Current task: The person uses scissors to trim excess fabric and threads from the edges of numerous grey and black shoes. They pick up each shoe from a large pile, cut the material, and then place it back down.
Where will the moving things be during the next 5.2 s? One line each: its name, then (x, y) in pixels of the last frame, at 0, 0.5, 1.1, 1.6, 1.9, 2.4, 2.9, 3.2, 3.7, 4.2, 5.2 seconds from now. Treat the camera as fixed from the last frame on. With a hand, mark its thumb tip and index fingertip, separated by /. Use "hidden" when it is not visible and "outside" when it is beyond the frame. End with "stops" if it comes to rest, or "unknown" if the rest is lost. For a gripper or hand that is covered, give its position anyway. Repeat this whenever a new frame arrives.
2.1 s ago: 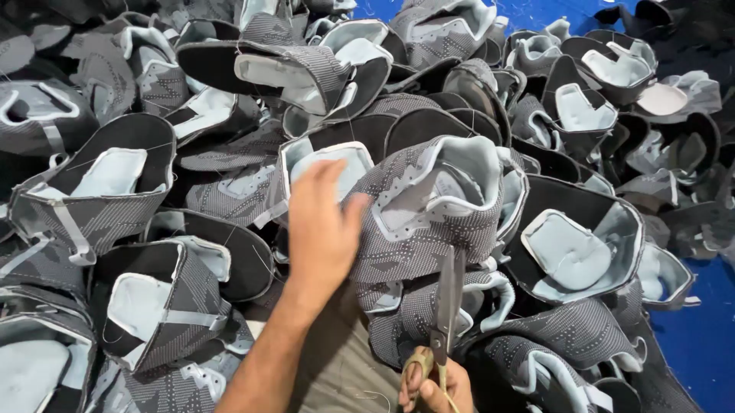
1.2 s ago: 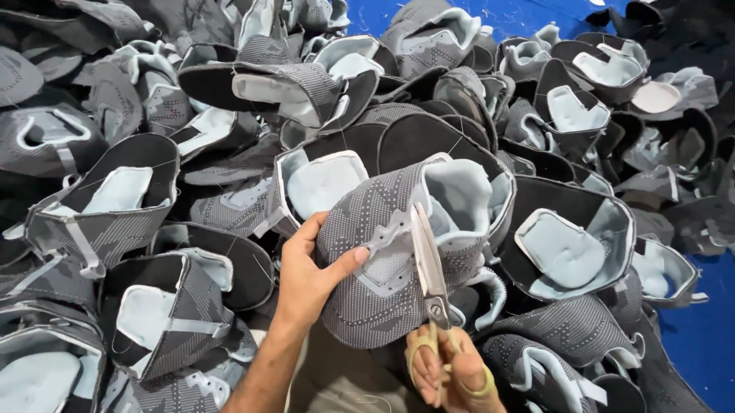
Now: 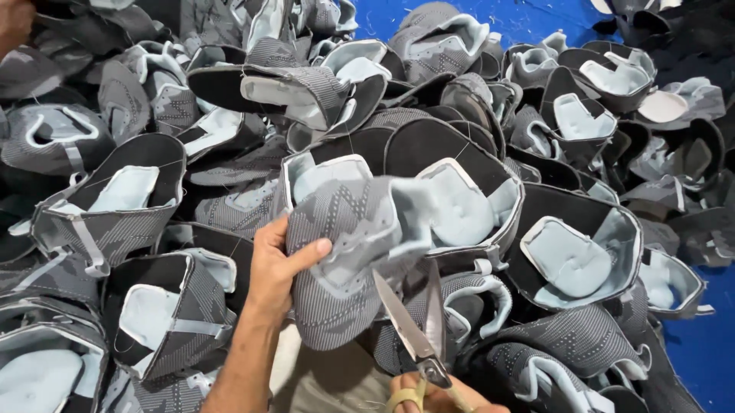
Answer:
scissors with brass handles: (427, 361) (417, 316) (451, 349) (433, 335) (440, 356) (442, 335) (414, 325) (426, 350) (431, 348) (422, 343) (421, 337)
grey knit shoe upper: (356, 255) (363, 269) (403, 224) (405, 240) (390, 247) (410, 246) (420, 245) (416, 270) hidden hidden hidden
grey knit shoe upper: (276, 94) (276, 94) (276, 94) (276, 94) (276, 94) (276, 94) (276, 94) (276, 94) (276, 94) (276, 94) (312, 294)
left hand: (327, 246)/(329, 221) (325, 253)/(332, 228) (395, 281)/(398, 263) (395, 235)/(341, 169) (360, 252)/(336, 217) (392, 304)/(402, 284) (401, 282)/(359, 210) (392, 275)/(362, 217) (293, 254)/(254, 227) (338, 249)/(336, 241) (277, 338)/(285, 291)
right hand: outside/(412, 412) (488, 383)/(438, 398) (464, 411)/(435, 408) (443, 383)/(424, 394) outside/(447, 407) (458, 393)/(424, 389) (435, 386)/(405, 378) (423, 410)/(413, 407) (421, 399)/(412, 405) (410, 389)/(411, 397) (412, 384)/(410, 391)

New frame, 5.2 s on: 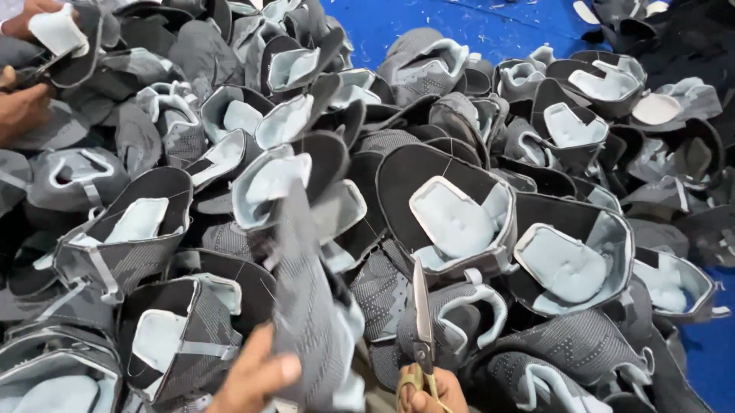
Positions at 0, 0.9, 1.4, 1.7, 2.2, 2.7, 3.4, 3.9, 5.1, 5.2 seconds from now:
scissors with brass handles: (423, 348) (321, 300) (482, 326) (470, 311) (406, 337) (398, 321) (388, 318) (392, 312) (426, 351) (422, 348)
grey knit shoe upper: (312, 310) (371, 258) (403, 230) (394, 233) (399, 230) (396, 230) (399, 235) (399, 236) (402, 224) (403, 225)
right hand: (414, 395)/(415, 403) (331, 317)/(316, 340) (466, 364)/(458, 366) (449, 343)/(446, 361) (422, 372)/(401, 392) (420, 349)/(398, 381) (407, 339)/(386, 372) (414, 361)/(385, 368) (440, 391)/(422, 409) (437, 386)/(421, 410)

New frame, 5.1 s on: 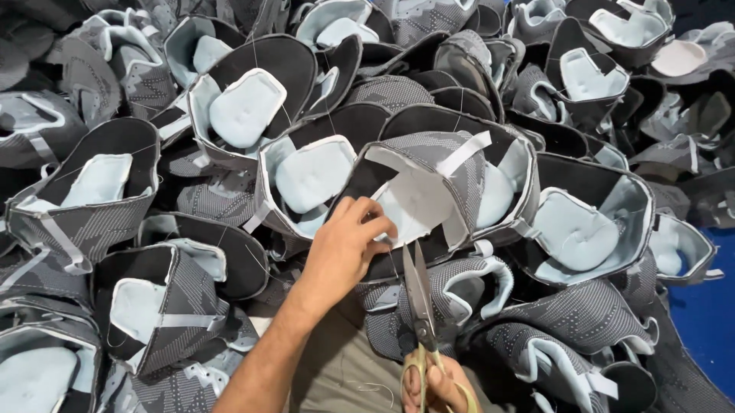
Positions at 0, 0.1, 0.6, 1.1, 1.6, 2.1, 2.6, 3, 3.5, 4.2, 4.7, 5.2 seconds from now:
scissors with brass handles: (424, 330) (420, 328) (415, 317) (404, 309) (408, 309) (408, 310) (408, 306) (384, 269) (396, 275) (438, 308) (429, 284) (435, 290)
grey knit shoe upper: (411, 201) (411, 202) (414, 203) (411, 208) (410, 209) (410, 207) (408, 213) (407, 214) (404, 220) (404, 210) stops
left hand: (382, 245)/(388, 231) (382, 237)/(381, 230) (366, 219)/(361, 218) (367, 223)/(359, 218) (368, 227)/(362, 222) (367, 219)/(361, 220) (340, 197)/(321, 170) (337, 179)/(335, 175) (258, 184)/(258, 182) (406, 203)/(412, 189) (400, 198)/(397, 196) (404, 213)/(395, 205)
right hand: (439, 373)/(417, 387) (436, 369)/(417, 388) (449, 346)/(414, 357) (427, 333)/(405, 364) (433, 341)/(411, 368) (428, 337)/(411, 368) (442, 348)/(404, 364) (407, 289)/(382, 326) (395, 320)/(391, 337) (452, 343)/(426, 365) (447, 308)/(421, 337) (458, 325)/(426, 346)

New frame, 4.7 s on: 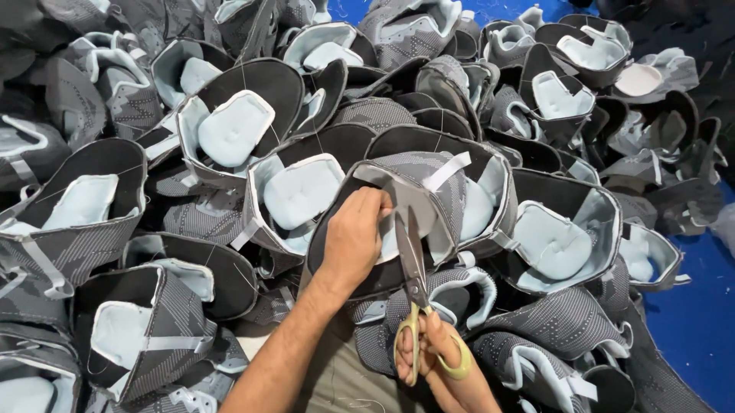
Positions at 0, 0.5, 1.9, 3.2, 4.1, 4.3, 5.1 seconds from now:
scissors with brass handles: (417, 293) (424, 298) (442, 324) (399, 320) (412, 320) (405, 338) (405, 334)
grey knit shoe upper: (390, 220) (390, 217) (419, 193) (401, 194) (400, 195) (398, 195) (395, 189)
left hand: (386, 209)/(383, 208) (391, 224)/(382, 217) (370, 213)/(367, 198) (361, 269)/(353, 220) (350, 241)/(347, 229) (352, 246)/(356, 233) (292, 231)/(277, 220)
right hand: (435, 315)/(411, 346) (447, 332)/(416, 354) (434, 366)/(422, 373) (413, 357)/(400, 375) (439, 360)/(416, 381) (442, 379)/(415, 398) (411, 383)/(405, 390)

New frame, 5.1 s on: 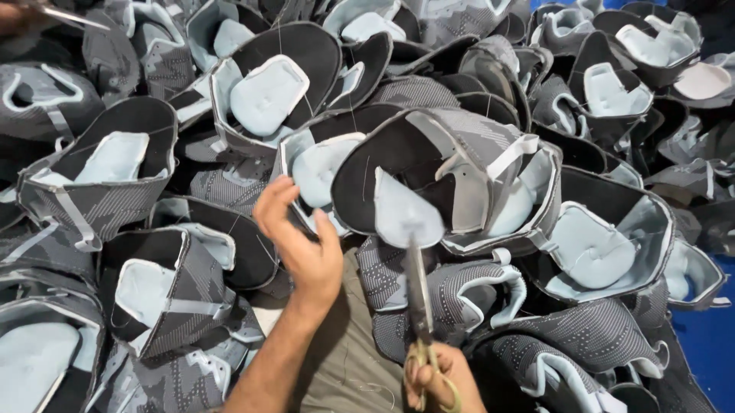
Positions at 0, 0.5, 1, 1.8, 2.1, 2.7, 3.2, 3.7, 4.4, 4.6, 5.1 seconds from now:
scissors with brass handles: (423, 327) (396, 328) (442, 342) (461, 321) (456, 318) (458, 320) (418, 303) (467, 314) (449, 330) (422, 330) (421, 236)
grey knit shoe upper: (434, 178) (443, 182) (449, 194) (367, 260) (370, 248) (424, 211) (389, 274) hidden hidden hidden hidden
grey knit shoe upper: (528, 201) (528, 201) (528, 201) (528, 201) (528, 201) (528, 201) (528, 201) (528, 201) (499, 76) (365, 195) (387, 132)
left hand: (323, 211)/(310, 198) (374, 181)/(368, 166) (389, 167)/(387, 144) (341, 192)/(343, 171) (337, 188)/(336, 167) (379, 209)/(351, 167) (360, 248)/(360, 219) (394, 221)/(388, 179) (413, 156)/(412, 151) (343, 193)/(327, 194) (310, 202)/(319, 191)
right hand: (425, 377)/(416, 382) (398, 373)/(393, 386) (435, 368)/(418, 384) (434, 355)/(478, 350) (427, 347)/(461, 343) (432, 369)/(430, 362) (403, 349)/(430, 337) (441, 354)/(433, 355) (420, 346)/(420, 342) (413, 358)/(411, 355) (421, 256)/(400, 281)

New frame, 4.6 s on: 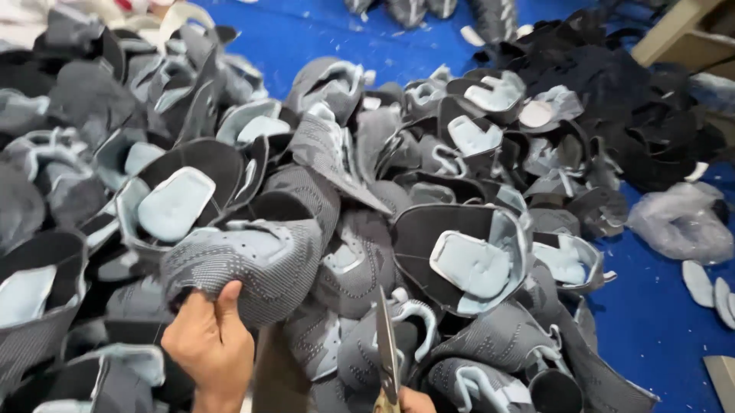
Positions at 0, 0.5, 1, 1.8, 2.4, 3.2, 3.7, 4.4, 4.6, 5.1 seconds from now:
scissors with brass handles: (388, 373) (341, 281) (387, 366) (375, 391) (362, 369) (363, 381) (373, 289) (381, 378) (372, 376) (333, 340)
grey knit shoe upper: (243, 262) (243, 211) (328, 276) (316, 267) (311, 268) (308, 276) (317, 283) (314, 264) (323, 262) (319, 265)
left hand: (244, 263)/(232, 267) (220, 278)/(223, 267) (284, 273)/(273, 259) (319, 295)/(313, 294) (295, 302)/(292, 304) (286, 303)/(276, 294) (301, 297)/(261, 270) (309, 304)/(309, 271) (314, 291)/(314, 276) (287, 272)/(286, 273)
right hand: (385, 405)/(383, 403) (344, 300)/(333, 330) (373, 410)/(376, 410) outside (391, 406)/outside outside (392, 329)/(375, 346) outside (397, 410)/outside (358, 361)/(346, 396)

